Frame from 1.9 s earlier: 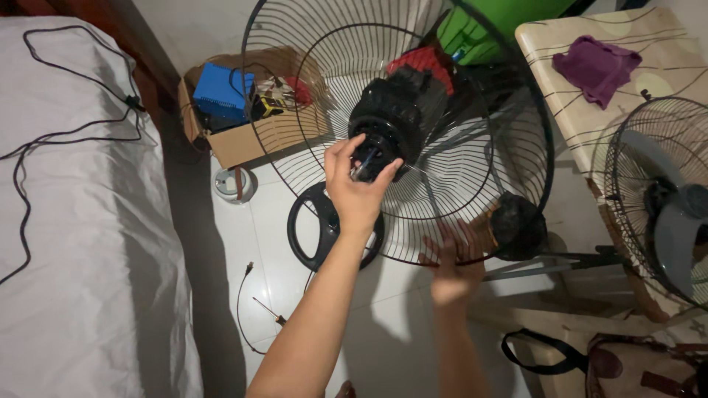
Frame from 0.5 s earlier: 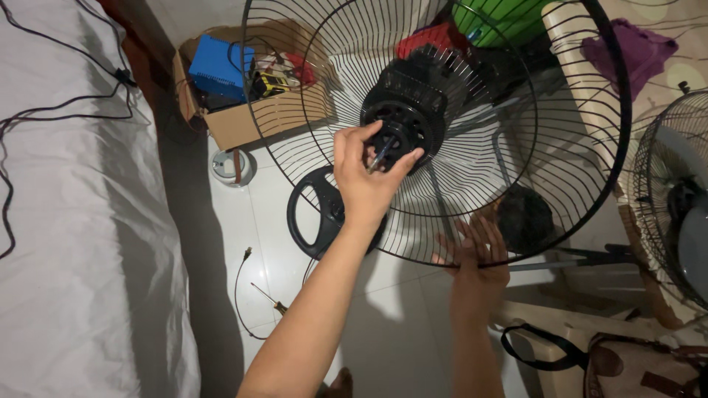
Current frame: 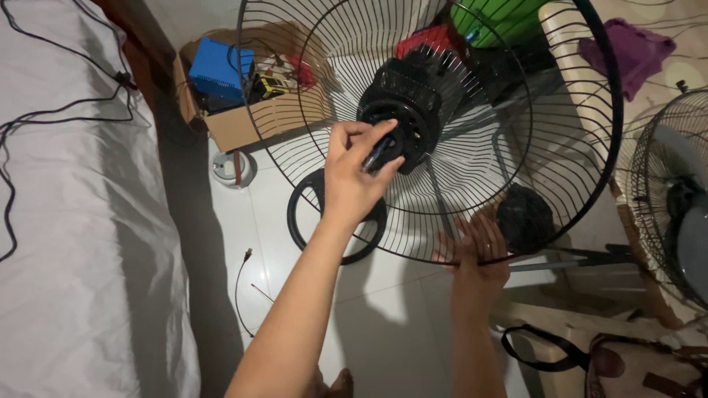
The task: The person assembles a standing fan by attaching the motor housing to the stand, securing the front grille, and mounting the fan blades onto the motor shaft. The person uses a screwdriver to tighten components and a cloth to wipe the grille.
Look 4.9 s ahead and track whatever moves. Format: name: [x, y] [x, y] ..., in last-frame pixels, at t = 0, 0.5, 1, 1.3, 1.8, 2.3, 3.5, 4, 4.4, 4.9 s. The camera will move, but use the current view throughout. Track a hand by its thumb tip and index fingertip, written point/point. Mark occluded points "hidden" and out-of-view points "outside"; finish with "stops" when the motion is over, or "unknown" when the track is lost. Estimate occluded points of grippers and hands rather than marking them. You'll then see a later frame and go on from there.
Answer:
black plastic grille lock nut: [383, 145] [381, 143] [383, 146] [386, 147] [383, 145] [383, 141] [389, 140] [400, 134] stops
left hand: [399, 164]/[392, 125] [403, 152]/[371, 122] [406, 141]/[365, 146] [408, 145]/[368, 141] [403, 158]/[378, 122] [406, 152]/[371, 122] [379, 154]/[367, 118] [357, 145]/[312, 106] [346, 138]/[317, 106] [417, 154]/[377, 121]

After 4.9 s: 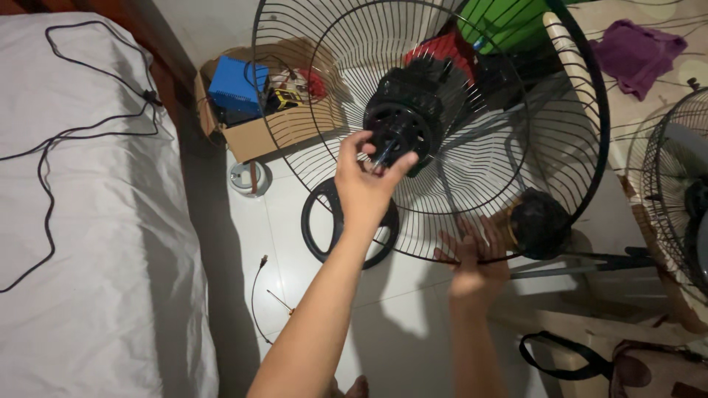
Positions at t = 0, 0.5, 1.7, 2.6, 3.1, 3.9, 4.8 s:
left hand: [412, 161]/[372, 132] [407, 155]/[379, 126] [423, 173]/[368, 110] [423, 173]/[365, 111] [388, 161]/[378, 123] [408, 176]/[357, 123] [351, 156]/[313, 133]

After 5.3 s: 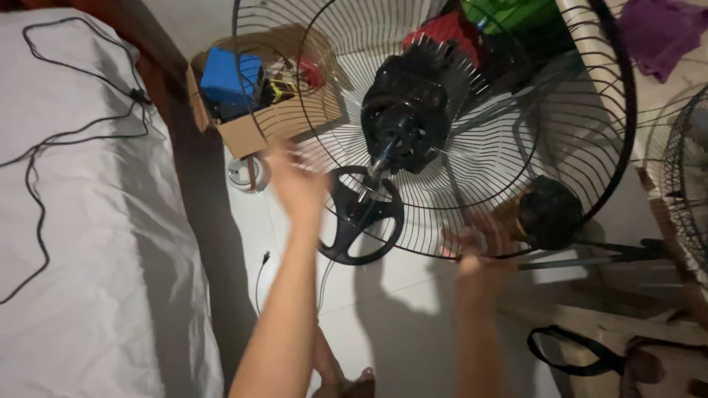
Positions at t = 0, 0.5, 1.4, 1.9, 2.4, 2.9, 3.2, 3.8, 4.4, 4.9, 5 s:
black plastic grille lock nut: [397, 135] [397, 135] [371, 128] [370, 124] [382, 129] [372, 117] [379, 116] [375, 127] [376, 130] stops
black wire rear fan grille: [424, 97] [418, 94] [388, 96] [367, 100] [382, 109] [371, 103] [379, 106] [375, 113] stops
left hand: [337, 151]/[299, 128] [367, 163]/[330, 129] [354, 162]/[386, 140] [389, 123]/[358, 120] [402, 125]/[371, 118] [372, 108]/[369, 124] [366, 104]/[383, 123] [383, 115]/[367, 125] [394, 127]/[364, 121] [390, 124]/[368, 130] [385, 121]/[372, 129]
right hand: [466, 234]/[481, 216] [478, 230]/[485, 214] [459, 229]/[469, 210] [427, 167]/[426, 138] [432, 48]/outside [437, 41]/outside [435, 43]/outside [443, 45]/outside [441, 44]/outside stops

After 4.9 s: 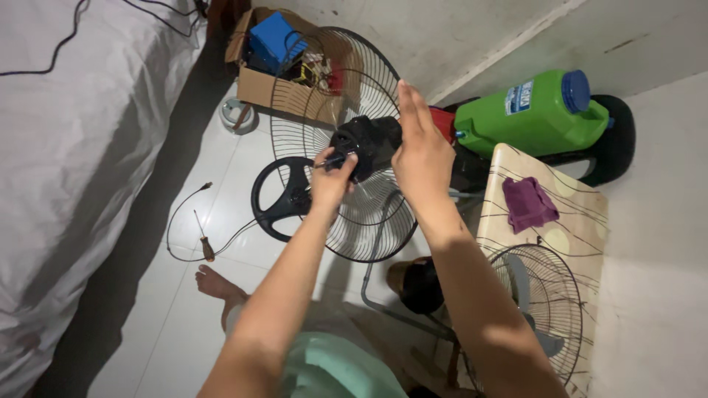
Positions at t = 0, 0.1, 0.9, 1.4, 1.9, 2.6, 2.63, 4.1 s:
black plastic grille lock nut: [344, 156] [346, 156] [347, 155] [352, 159] [344, 162] [368, 112] stops
black wire rear fan grille: [352, 144] [354, 144] [353, 140] [359, 142] [351, 142] [374, 109] stops
gray three-blade fan propeller: [524, 318] [524, 318] [524, 318] [524, 318] [524, 318] [524, 318] [524, 318] [539, 396]
left hand: [353, 159]/[337, 150] [352, 155]/[340, 152] [357, 168]/[348, 144] [360, 173]/[348, 146] [351, 177]/[343, 147] [400, 242]/[393, 240] [414, 256]/[406, 254] outside
right hand: [413, 138]/[405, 84] [414, 138]/[406, 83] [422, 135]/[415, 75] [421, 131]/[409, 76] [424, 138]/[410, 78] [455, 229]/[507, 193] [463, 245]/[516, 211] outside

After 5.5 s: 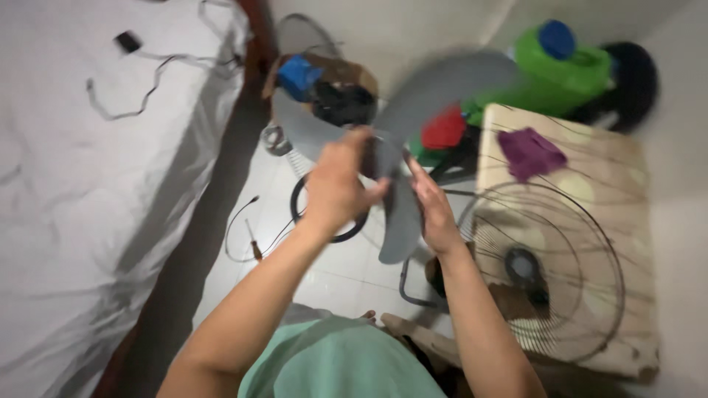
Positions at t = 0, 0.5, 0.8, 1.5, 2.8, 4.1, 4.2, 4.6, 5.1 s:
gray three-blade fan propeller: [382, 153] [259, 112] [284, 97] [287, 97] [290, 106] [270, 101] [270, 101] [276, 95] [276, 103]
left hand: [380, 182]/[363, 136] [261, 133]/[258, 101] [276, 105]/[287, 95] [269, 105]/[287, 110] [270, 117]/[288, 118] [248, 102]/[281, 111] [248, 102]/[282, 111] [260, 99]/[279, 101] [254, 106]/[282, 115]
right hand: [421, 186]/[410, 161] [354, 120]/[353, 106] [347, 120]/[345, 111] [326, 110]/[326, 108] [326, 96]/[326, 98] stops

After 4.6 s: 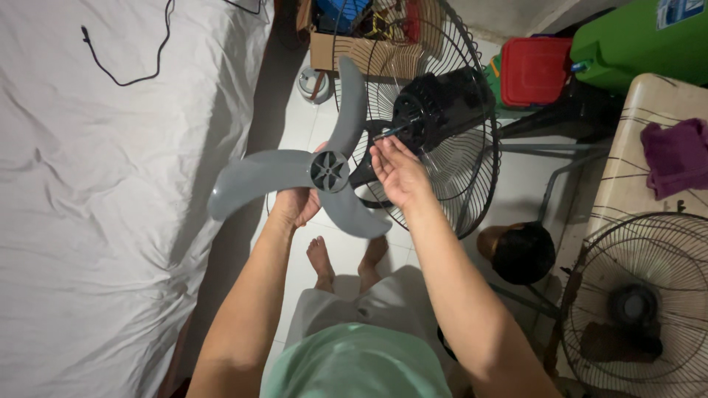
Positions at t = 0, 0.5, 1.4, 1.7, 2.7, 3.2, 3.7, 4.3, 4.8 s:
gray three-blade fan propeller: [329, 171] [327, 175] [338, 173] [340, 186] [320, 190] [329, 180] [332, 165] [329, 157] [343, 157]
left hand: [304, 156]/[328, 146] [295, 156]/[331, 162] [319, 196]/[319, 162] [339, 210]/[328, 166] [295, 169]/[308, 161] [298, 168]/[314, 156] [306, 155]/[321, 145] [304, 144]/[320, 132] [318, 153]/[332, 136]
right hand: [387, 143]/[386, 137] [387, 140]/[386, 139] [333, 189]/[341, 160] [329, 213]/[341, 162] [346, 194]/[344, 179] [368, 175]/[369, 160] [381, 142]/[377, 140] [381, 163]/[378, 145] [382, 155]/[380, 147]

